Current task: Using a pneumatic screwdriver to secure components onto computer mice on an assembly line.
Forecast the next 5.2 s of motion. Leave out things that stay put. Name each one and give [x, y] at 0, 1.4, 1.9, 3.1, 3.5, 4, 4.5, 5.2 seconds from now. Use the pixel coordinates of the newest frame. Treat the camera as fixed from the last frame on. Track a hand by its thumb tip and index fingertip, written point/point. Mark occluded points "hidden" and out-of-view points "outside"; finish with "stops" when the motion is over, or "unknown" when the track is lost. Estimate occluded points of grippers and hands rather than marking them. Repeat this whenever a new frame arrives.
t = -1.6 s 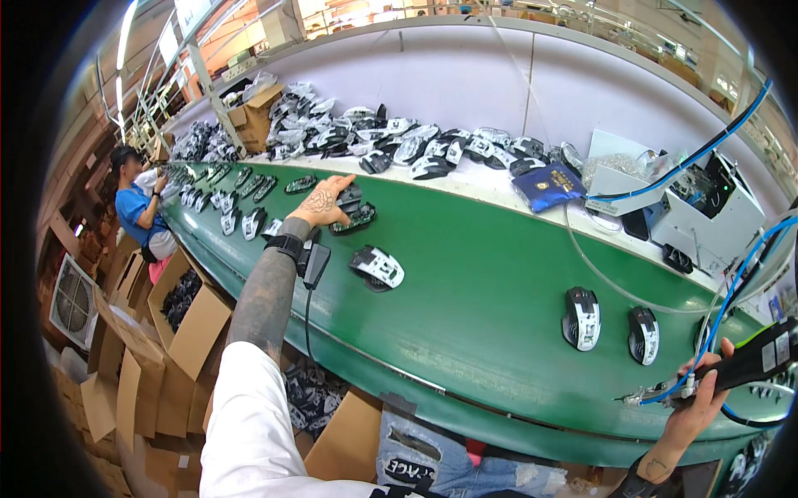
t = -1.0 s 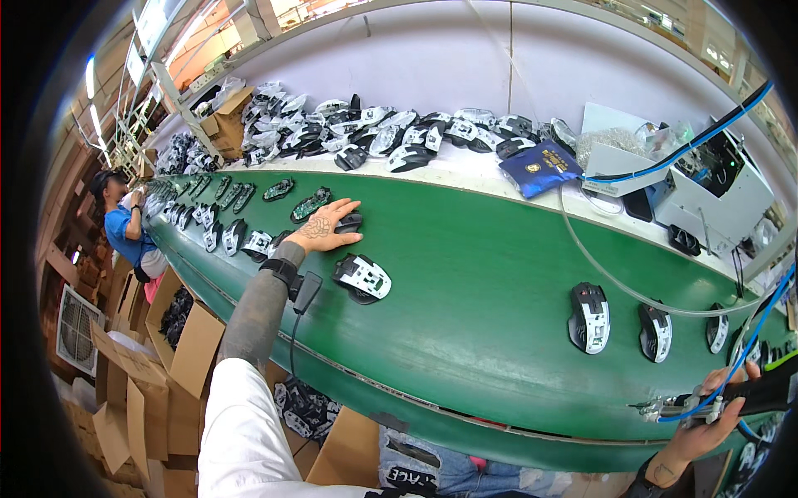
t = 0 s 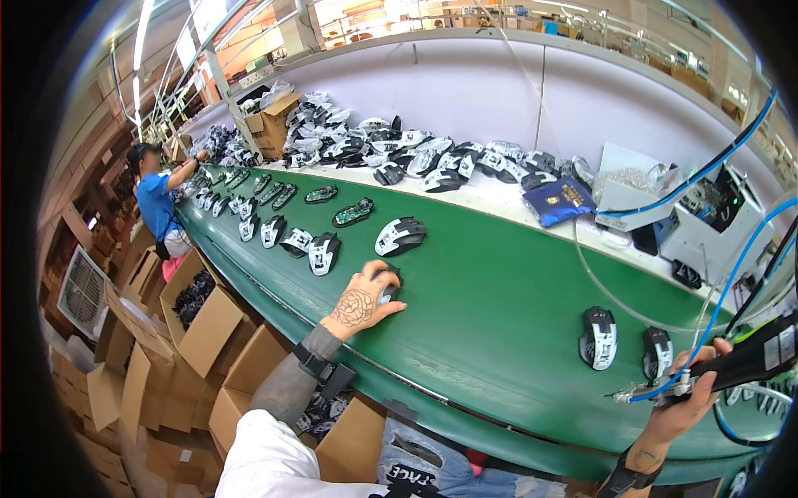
black pneumatic screwdriver with blue hose: [729, 365] [744, 347] [739, 324] [713, 321] [713, 328] [715, 315] [712, 323] [720, 327]
black and white computer mouse: [385, 285] [420, 246] [555, 311] [517, 307] [517, 307] [522, 308] [545, 325] [550, 335]
left hand: [399, 308]/[398, 280] [427, 257]/[432, 233] [534, 272]/[558, 264] [555, 324]/[562, 282] [561, 333]/[564, 322] [531, 331]/[535, 294] [540, 296]/[558, 287] [546, 308]/[564, 299]
right hand: [715, 373]/[719, 334] [731, 340]/[747, 298] [788, 309]/[782, 256] [776, 317]/[763, 249] [779, 327]/[764, 256] [779, 329]/[763, 261] [780, 342]/[771, 265] [782, 339]/[771, 260]

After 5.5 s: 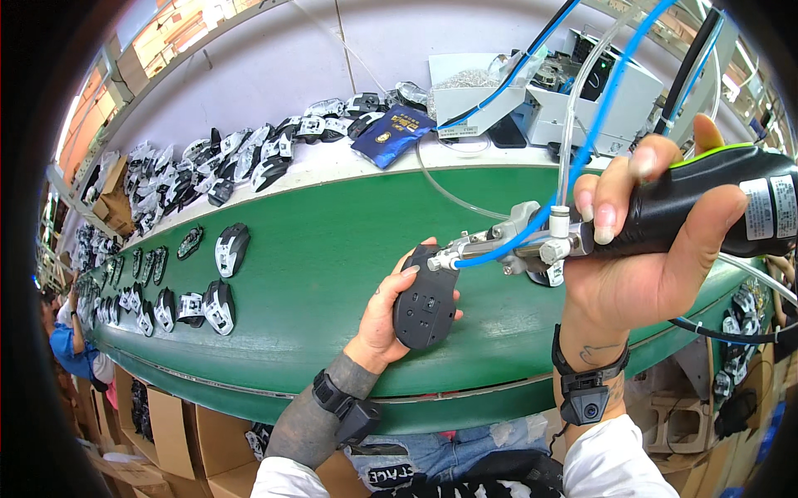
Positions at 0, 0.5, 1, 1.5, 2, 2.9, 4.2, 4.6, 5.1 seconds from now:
black pneumatic screwdriver with blue hose: [636, 218] [617, 199] [619, 201] [588, 237] [565, 234] [572, 257] [590, 212] [624, 212] [620, 210]
black and white computer mouse: [231, 249] [231, 249] [231, 249] [231, 249] [231, 249] [231, 249] [429, 275] [424, 293] [419, 291]
black and white computer mouse: [425, 296] [407, 281] [414, 286] [378, 264] [383, 268] [392, 275] [472, 270] stops
left hand: [412, 269]/[434, 243] [384, 253]/[409, 227] [395, 257]/[421, 228] [351, 237]/[373, 215] [358, 239]/[375, 218] [378, 247]/[395, 229] [400, 238]/[420, 225] [410, 260]/[434, 237] [410, 256]/[424, 233]
right hand: [745, 217]/[687, 106] [735, 209]/[678, 102] [754, 212]/[689, 101] [724, 197]/[622, 86] [680, 165]/[566, 83] [754, 223]/[610, 61] [713, 195]/[678, 152] [744, 226]/[691, 126] [739, 199]/[682, 110]

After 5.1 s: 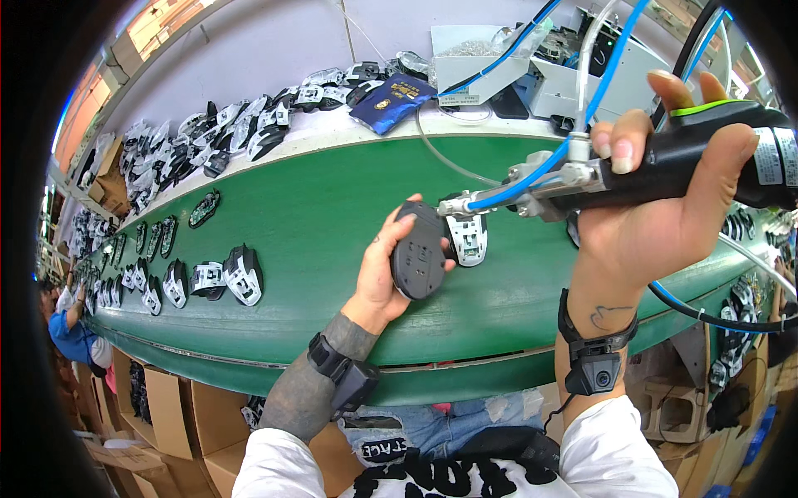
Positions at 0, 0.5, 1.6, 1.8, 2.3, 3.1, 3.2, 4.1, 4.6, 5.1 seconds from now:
black pneumatic screwdriver with blue hose: [630, 171] [622, 166] [575, 203] [615, 206] [575, 209] [601, 181] [599, 177] [599, 170] [616, 167] [653, 171]
black and white computer mouse: [418, 250] [420, 248] [376, 237] [376, 238] [396, 233] [492, 282] stops
black and white computer mouse: [243, 275] [243, 275] [243, 275] [243, 275] [243, 275] [275, 266] [272, 264] [285, 208] [299, 219] [405, 225]
left hand: [408, 219]/[423, 198] [392, 219]/[418, 191] [355, 203]/[375, 181] [367, 205]/[377, 195] [381, 207]/[399, 191] [297, 256]/[276, 221] [295, 255]/[274, 216] [301, 223]/[284, 187] [318, 228]/[304, 195] [385, 198]/[409, 178]
right hand: [749, 166]/[691, 78] [737, 157]/[680, 76] [726, 170]/[610, 46] [768, 183]/[681, 68] [743, 192]/[620, 42] [698, 131]/[627, 56] [697, 129]/[629, 57] [696, 126]/[624, 57] [686, 106]/[630, 49] [736, 138]/[685, 76]

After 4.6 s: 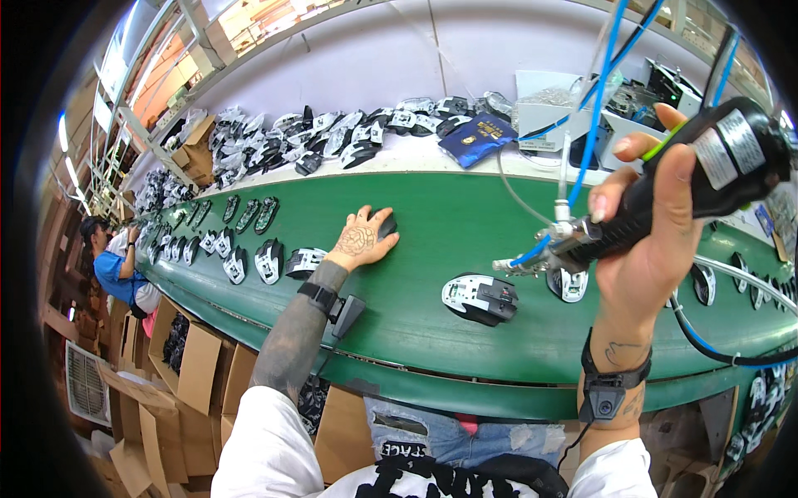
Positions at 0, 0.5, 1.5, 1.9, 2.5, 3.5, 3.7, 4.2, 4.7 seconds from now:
black pneumatic screwdriver with blue hose: [636, 212] [674, 218] [655, 217] [649, 213] [643, 231] [611, 243] [603, 247] [615, 231] [634, 220]
black and white computer mouse: [380, 228] [476, 247] [476, 266] [475, 269] [459, 253] [463, 259] [468, 260] [469, 271] [481, 274]
black and white computer mouse: [305, 263] [305, 263] [305, 263] [305, 263] [305, 263] [305, 263] [305, 263] [305, 263] [337, 245]
left hand: [395, 240]/[387, 208] [461, 222]/[484, 209] [469, 249]/[482, 228] [461, 252]/[485, 225] [445, 231]/[460, 215] [450, 238]/[464, 222] [453, 240]/[467, 222] [476, 245]/[454, 212] [383, 256]/[363, 240]
right hand: [687, 158]/[657, 110] [742, 182]/[708, 129] [766, 240]/[728, 140] [739, 194]/[697, 126] [757, 212]/[703, 130] [726, 215]/[648, 117] [715, 215]/[635, 115] [702, 205]/[642, 125] [711, 183]/[668, 116]

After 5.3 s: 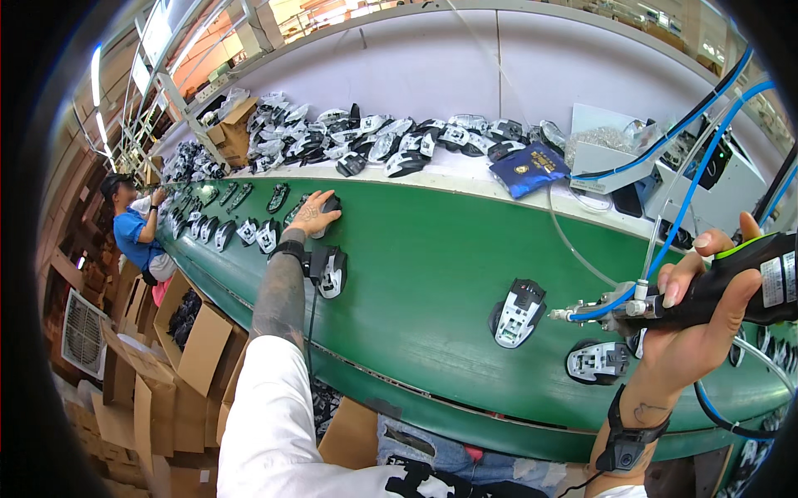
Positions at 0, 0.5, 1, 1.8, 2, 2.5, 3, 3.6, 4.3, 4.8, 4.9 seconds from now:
black pneumatic screwdriver with blue hose: [692, 296] [684, 295] [698, 296] [697, 299] [697, 300] [697, 302] [684, 303] [669, 314] [683, 322] [662, 329] [657, 329]
black and white computer mouse: [325, 214] [328, 215] [462, 271] [530, 330] [530, 331] [521, 312] [522, 321] [499, 292] [498, 294] [510, 303] [509, 303]
left hand: [338, 215]/[331, 191] [342, 220]/[340, 199] [459, 237]/[468, 244] [512, 309]/[543, 301] [513, 310]/[546, 303] [505, 292]/[524, 268] [505, 304]/[532, 272] [484, 270]/[501, 248] [490, 271]/[499, 257] [499, 283]/[515, 265] [496, 284]/[513, 265]

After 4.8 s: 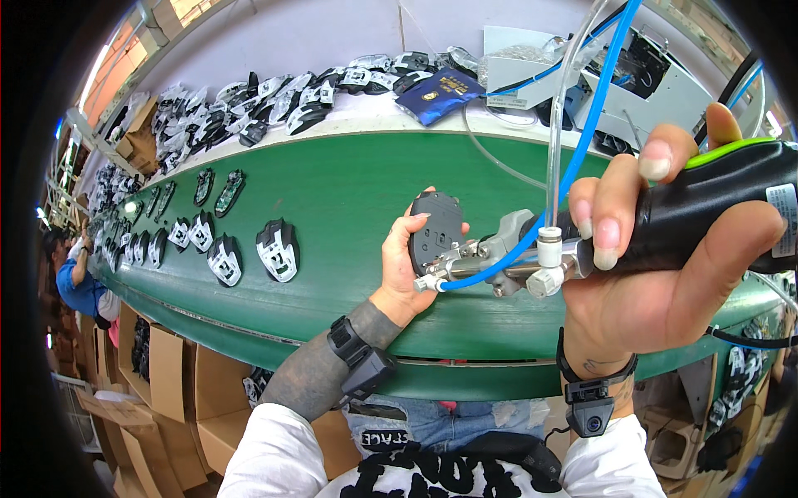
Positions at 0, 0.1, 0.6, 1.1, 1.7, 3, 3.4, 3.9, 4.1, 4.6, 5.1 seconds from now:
black pneumatic screwdriver with blue hose: [636, 234] [630, 234] [652, 205] [651, 194] [668, 192] [694, 212] [677, 202] [664, 212] [641, 224] [647, 228] [677, 235]
black and white computer mouse: [435, 234] [435, 234] [468, 256] stops
black and white computer mouse: [278, 250] [278, 250] [256, 238] [232, 191] [369, 197] [480, 236] [488, 241] [421, 216] [414, 220] stops
left hand: [419, 214]/[435, 192] [415, 216]/[433, 192] [334, 221]/[294, 202] [248, 191]/[244, 170] [369, 169]/[386, 161] [426, 228]/[443, 193] [424, 241]/[451, 195] [394, 201]/[407, 171] [393, 205]/[410, 171] [391, 204]/[409, 169] [404, 204]/[413, 183]
right hand: [781, 230]/[681, 79] [778, 228]/[674, 73] [749, 180]/[689, 90] [736, 174]/[688, 97] [768, 178]/[715, 95] unknown

